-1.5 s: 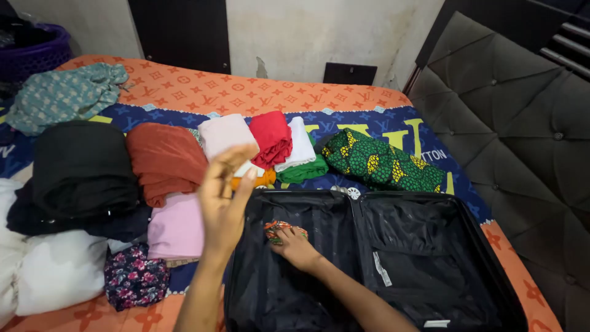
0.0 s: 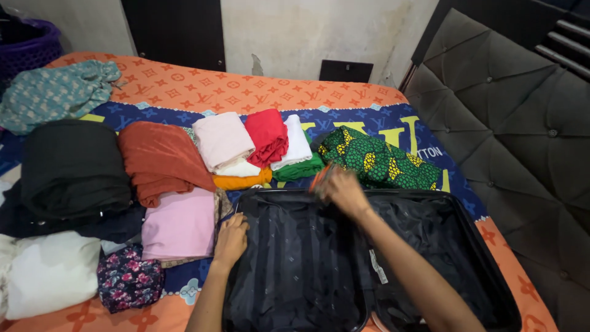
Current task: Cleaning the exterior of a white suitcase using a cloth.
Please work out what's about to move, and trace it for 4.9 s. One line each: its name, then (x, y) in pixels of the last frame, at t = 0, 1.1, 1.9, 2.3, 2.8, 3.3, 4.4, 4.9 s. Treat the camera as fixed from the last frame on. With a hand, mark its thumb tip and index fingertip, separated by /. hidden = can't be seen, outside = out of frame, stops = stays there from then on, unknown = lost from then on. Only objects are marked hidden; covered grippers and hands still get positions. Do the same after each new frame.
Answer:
orange, green and brown patterned cloth: (324, 181) (275, 216) (269, 246) (263, 314) (292, 237) (267, 221) (313, 205) (335, 279)
left hand: (243, 235)/(247, 228) (238, 232)/(245, 226) (236, 231)/(243, 218) (235, 229)/(243, 217) (232, 229)/(241, 219) (235, 224)/(231, 201) (233, 226)/(235, 207) (234, 227)/(236, 208)
right hand: (331, 191)/(327, 182) (259, 230)/(256, 211) (243, 255)/(246, 246) (236, 322)/(241, 319) (304, 217)/(293, 217) (249, 232)/(246, 209) (313, 210)/(304, 200) (321, 292)/(323, 289)

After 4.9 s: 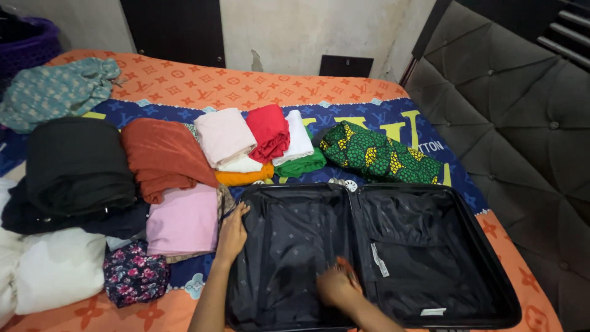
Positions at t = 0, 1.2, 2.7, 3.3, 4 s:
orange, green and brown patterned cloth: (339, 273) (260, 315) (304, 215) (316, 298) (256, 235)
right hand: (326, 286)/(328, 283) (244, 314)/(234, 315) (302, 220)/(305, 197) (297, 302)/(297, 294) (260, 244)/(255, 231)

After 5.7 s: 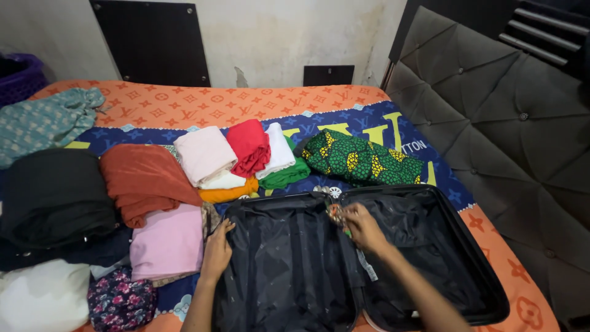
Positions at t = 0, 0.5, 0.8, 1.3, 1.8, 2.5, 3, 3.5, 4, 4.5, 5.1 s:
orange, green and brown patterned cloth: (340, 218) (310, 191) (305, 204) (366, 149) (323, 184) (281, 227) (263, 262) (255, 329) (261, 246) (315, 246) (268, 298)
right hand: (349, 223)/(339, 213) (326, 201)/(311, 190) (287, 223)/(282, 215) (344, 162)/(345, 149) (327, 193)/(323, 178) (265, 232)/(260, 217) (248, 287)/(247, 284) outside (269, 230)/(269, 224) (314, 267)/(313, 243) (290, 276)/(285, 279)

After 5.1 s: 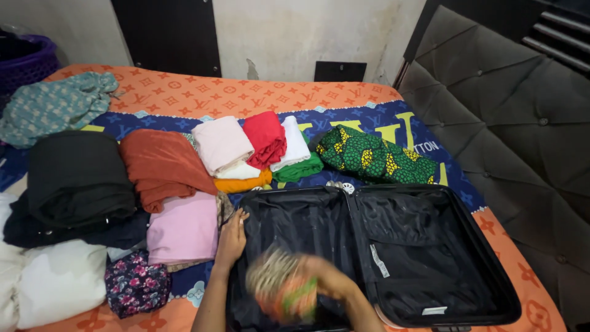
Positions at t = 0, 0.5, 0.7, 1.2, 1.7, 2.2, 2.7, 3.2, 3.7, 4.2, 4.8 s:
orange, green and brown patterned cloth: (282, 286) (302, 302) (269, 282) (278, 298) (276, 272) (349, 263) (421, 255) (488, 291) (385, 233) (380, 218) (381, 221)
right hand: (305, 266)/(300, 269) (281, 317)/(279, 305) (276, 270)/(267, 255) (258, 328)/(257, 326) (289, 250)/(277, 248) (247, 328)/(241, 326) (433, 223)/(426, 238) (489, 278)/(508, 288) (377, 209)/(387, 204) (359, 201)/(366, 196) (366, 196)/(373, 198)

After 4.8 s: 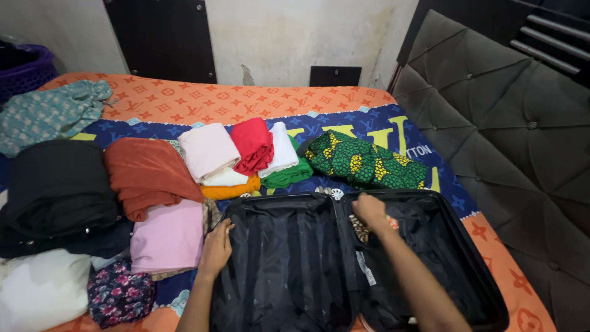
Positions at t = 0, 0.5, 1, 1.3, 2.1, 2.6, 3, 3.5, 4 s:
orange, green and brown patterned cloth: (371, 227) (458, 228) (464, 223) (467, 225) (511, 321) outside outside (401, 326) (399, 331)
left hand: (226, 230)/(228, 220) (225, 230)/(227, 221) (225, 231)/(226, 221) (225, 231)/(226, 221) (223, 236)/(227, 218) (225, 234)/(229, 216) (226, 235)/(229, 216) (226, 234)/(230, 216) (359, 282)/(361, 277)
right hand: (355, 202)/(363, 203) (445, 202)/(445, 206) (432, 204)/(436, 200) (433, 211)/(437, 211) (468, 309)/(465, 303) (485, 328)/(479, 322) (401, 313)/(403, 306) (380, 322)/(375, 319) (374, 327)/(371, 321)

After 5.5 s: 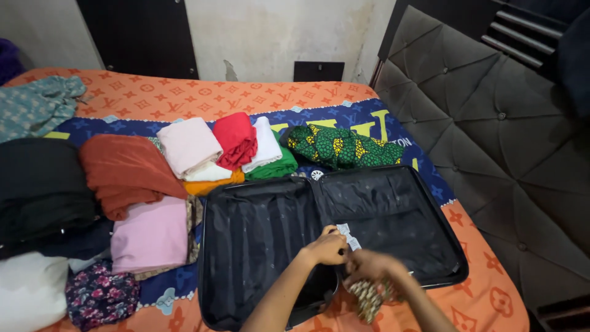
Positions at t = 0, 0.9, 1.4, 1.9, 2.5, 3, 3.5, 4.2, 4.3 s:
orange, green and brown patterned cloth: (375, 293) (466, 302) (467, 300) (472, 297) (472, 296) (467, 312) (387, 317) (445, 304) (449, 305)
right hand: (350, 285)/(352, 275) (451, 269)/(456, 266) (456, 263)/(463, 263) (446, 264)/(448, 264) (451, 261)/(451, 264) (443, 279)/(443, 272) (369, 283)/(381, 291) (455, 271)/(448, 278) (462, 268)/(456, 275)

